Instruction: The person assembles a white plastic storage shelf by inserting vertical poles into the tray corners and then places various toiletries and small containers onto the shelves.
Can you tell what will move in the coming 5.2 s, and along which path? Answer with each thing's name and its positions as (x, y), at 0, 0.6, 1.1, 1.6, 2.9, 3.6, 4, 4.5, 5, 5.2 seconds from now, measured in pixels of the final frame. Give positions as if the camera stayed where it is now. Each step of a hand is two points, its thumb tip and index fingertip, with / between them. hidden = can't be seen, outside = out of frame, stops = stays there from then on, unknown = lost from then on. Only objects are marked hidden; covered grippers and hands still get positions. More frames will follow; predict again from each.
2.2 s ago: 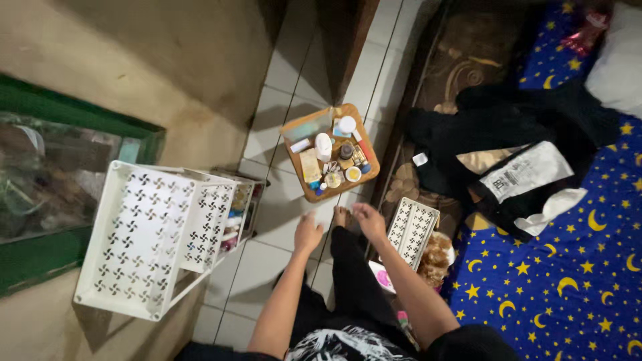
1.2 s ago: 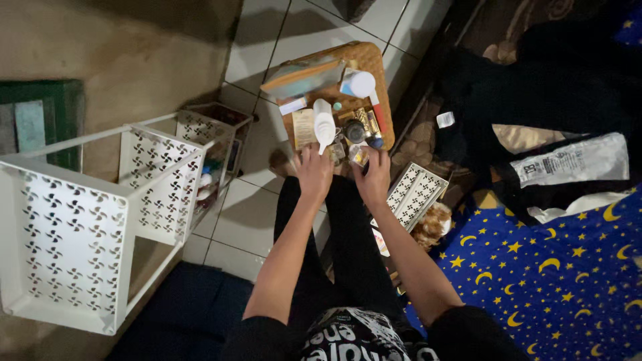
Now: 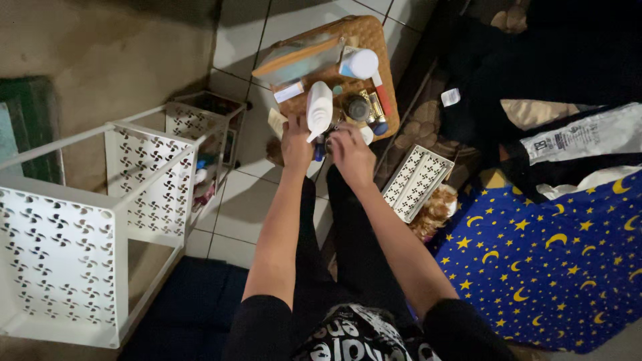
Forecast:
cream tube with blue cap: (278, 122) (274, 124) (275, 123) (282, 127) (241, 186) (209, 230) hidden hidden hidden hidden
small white round jar: (365, 134) (357, 139) (351, 163) (336, 160) (271, 207) hidden hidden hidden hidden hidden
small jar with gold lid: (332, 143) (332, 143) (332, 143) (328, 150) (281, 174) hidden hidden hidden hidden hidden
left hand: (310, 135)/(306, 120) (314, 137)/(306, 119) (312, 133)/(305, 111) (292, 136)/(269, 121) (227, 203)/(220, 201) (189, 252)/(189, 248) (182, 252)/(180, 244) (190, 244)/(192, 238) (182, 247)/(184, 239) (183, 243)/(180, 237)
right hand: (335, 142)/(337, 136) (351, 148)/(366, 130) (352, 149)/(353, 147) (327, 160)/(331, 132) (265, 207)/(262, 176) (150, 242)/(147, 232) (173, 219)/(169, 206) (163, 219)/(152, 206) (167, 213)/(159, 206) (168, 217)/(157, 212)

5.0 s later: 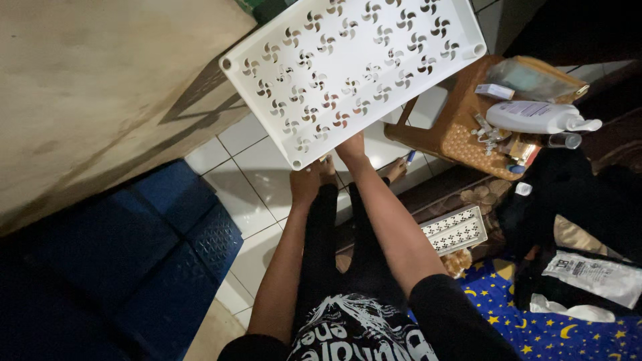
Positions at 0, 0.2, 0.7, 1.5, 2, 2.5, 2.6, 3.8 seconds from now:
cream tube with blue cap: hidden hidden (357, 152) (346, 161) (368, 130) (344, 95) (330, 92) (292, 82)
left hand: (316, 159)/(315, 156) (319, 157)/(316, 151) (350, 167)/(341, 152) (342, 186)/(323, 164) (358, 174)/(341, 158) (303, 152)/(287, 141) (302, 145)/(289, 134) (302, 152)/(286, 141)
right hand: (330, 126)/(330, 117) (335, 130)/(335, 119) (363, 161)/(360, 147) (346, 173)/(353, 168) (358, 157)/(364, 155) (338, 130)/(342, 129) (327, 124)/(330, 124) (299, 116)/(305, 109)

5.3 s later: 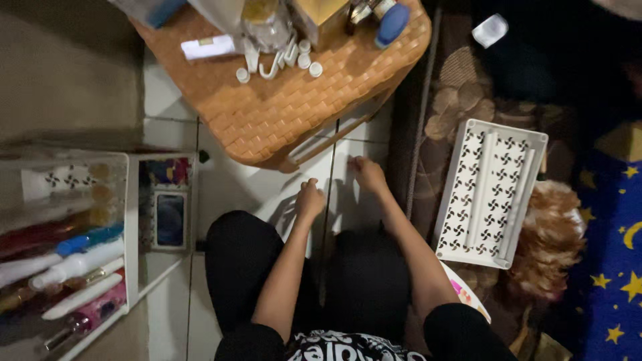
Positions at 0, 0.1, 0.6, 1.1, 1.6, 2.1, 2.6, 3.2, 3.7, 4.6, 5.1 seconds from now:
blue and white lip balm stick: (213, 201) (213, 201) (213, 201) (213, 201) (213, 201) (213, 201) (222, 219) (232, 239) outside hidden hidden
left hand: (320, 190)/(315, 180) (321, 190)/(313, 178) (302, 180)/(292, 169) (302, 184)/(294, 172) (276, 224)/(270, 217) (249, 212)/(240, 205) (246, 213)/(237, 210) (241, 244)/(241, 236) outside outside outside
right hand: (354, 169)/(352, 165) (350, 170)/(347, 164) (343, 181)/(332, 176) (358, 147)/(353, 141) (293, 217)/(288, 209) (249, 206)/(245, 198) (244, 214)/(240, 206) (233, 244)/(229, 235) outside outside outside

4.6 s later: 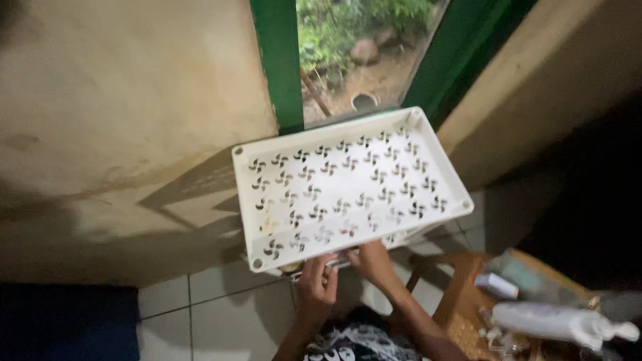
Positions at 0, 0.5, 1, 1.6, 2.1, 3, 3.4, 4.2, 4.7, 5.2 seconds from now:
small white and blue box: (498, 286) (498, 286) (498, 286) (505, 286) (466, 271) (301, 267) (291, 272) (257, 312) (256, 320) (254, 316)
left hand: (334, 271)/(333, 259) (330, 276)/(332, 271) (380, 295)/(382, 290) (475, 289)/(478, 277) (436, 274)/(437, 261) (299, 295)/(288, 270) (298, 296)/(276, 267) (271, 309)/(258, 284) (266, 318)/(254, 292) (264, 314)/(254, 288)
right hand: (345, 250)/(346, 240) (341, 259)/(344, 250) (391, 265)/(395, 245) (476, 311)/(490, 287) (461, 298)/(476, 277) (316, 273)/(325, 251) (312, 272)/(315, 254) (295, 288)/(285, 266) (295, 282)/(282, 262) (272, 285)/(276, 253)

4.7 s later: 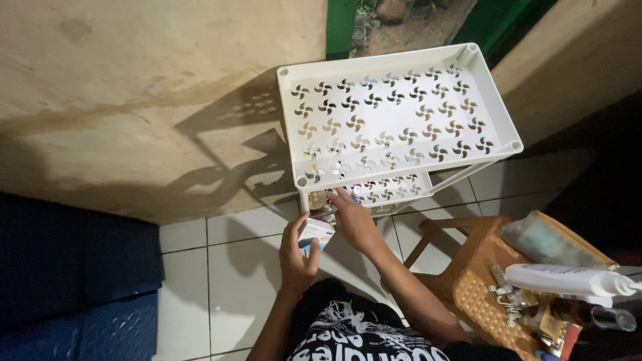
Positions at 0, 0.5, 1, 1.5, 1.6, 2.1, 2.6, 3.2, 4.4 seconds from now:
small jar with gold lid: (318, 201) (318, 201) (336, 188) hidden hidden hidden hidden hidden hidden
blue and white lip balm stick: (354, 198) (354, 198) hidden hidden hidden hidden hidden (337, 192) hidden
small white and blue box: (316, 236) (314, 232) (329, 233) (353, 215) (352, 213) (353, 204) (355, 204) (328, 221) (312, 239)
left hand: (314, 239)/(305, 214) (312, 235)/(305, 210) (326, 235)/(316, 208) (337, 212)/(344, 193) (335, 207)/(340, 189) (334, 195)/(341, 187) (334, 192)/(339, 191) (312, 211)/(319, 200) (298, 238)/(302, 225)
right hand: (340, 212)/(328, 191) (318, 211)/(326, 181) (335, 201)/(349, 176) (367, 181)/(372, 172) (371, 180)/(377, 172) (371, 177)/(371, 173) (374, 180)/(373, 173) (345, 191)/(343, 177) (340, 206)/(335, 198)

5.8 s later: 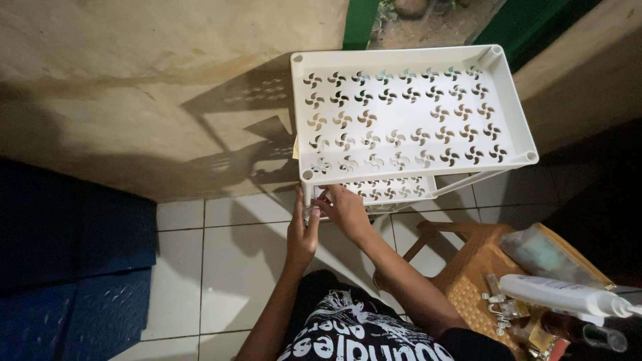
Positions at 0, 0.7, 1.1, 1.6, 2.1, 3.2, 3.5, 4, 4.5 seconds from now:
clear pouch with orange zipper: (552, 256) (552, 256) (552, 256) (552, 256) (552, 256) (552, 256) (546, 252) (521, 246) (442, 228)
left hand: (316, 211)/(300, 188) (319, 217)/(297, 195) (321, 220)/(300, 200) (321, 221)/(299, 198) (317, 230)/(290, 207) (510, 245)/(516, 206) (513, 224)/(513, 219) (469, 215)/(467, 211) (409, 194)/(407, 175)
right hand: (317, 202)/(324, 187) (332, 192)/(334, 189) (327, 199)/(330, 193) (325, 198)/(327, 191) (318, 207)/(319, 180) (531, 305)/(537, 286) (542, 302)/(545, 285) (534, 292)/(556, 285) (450, 234)/(455, 228)

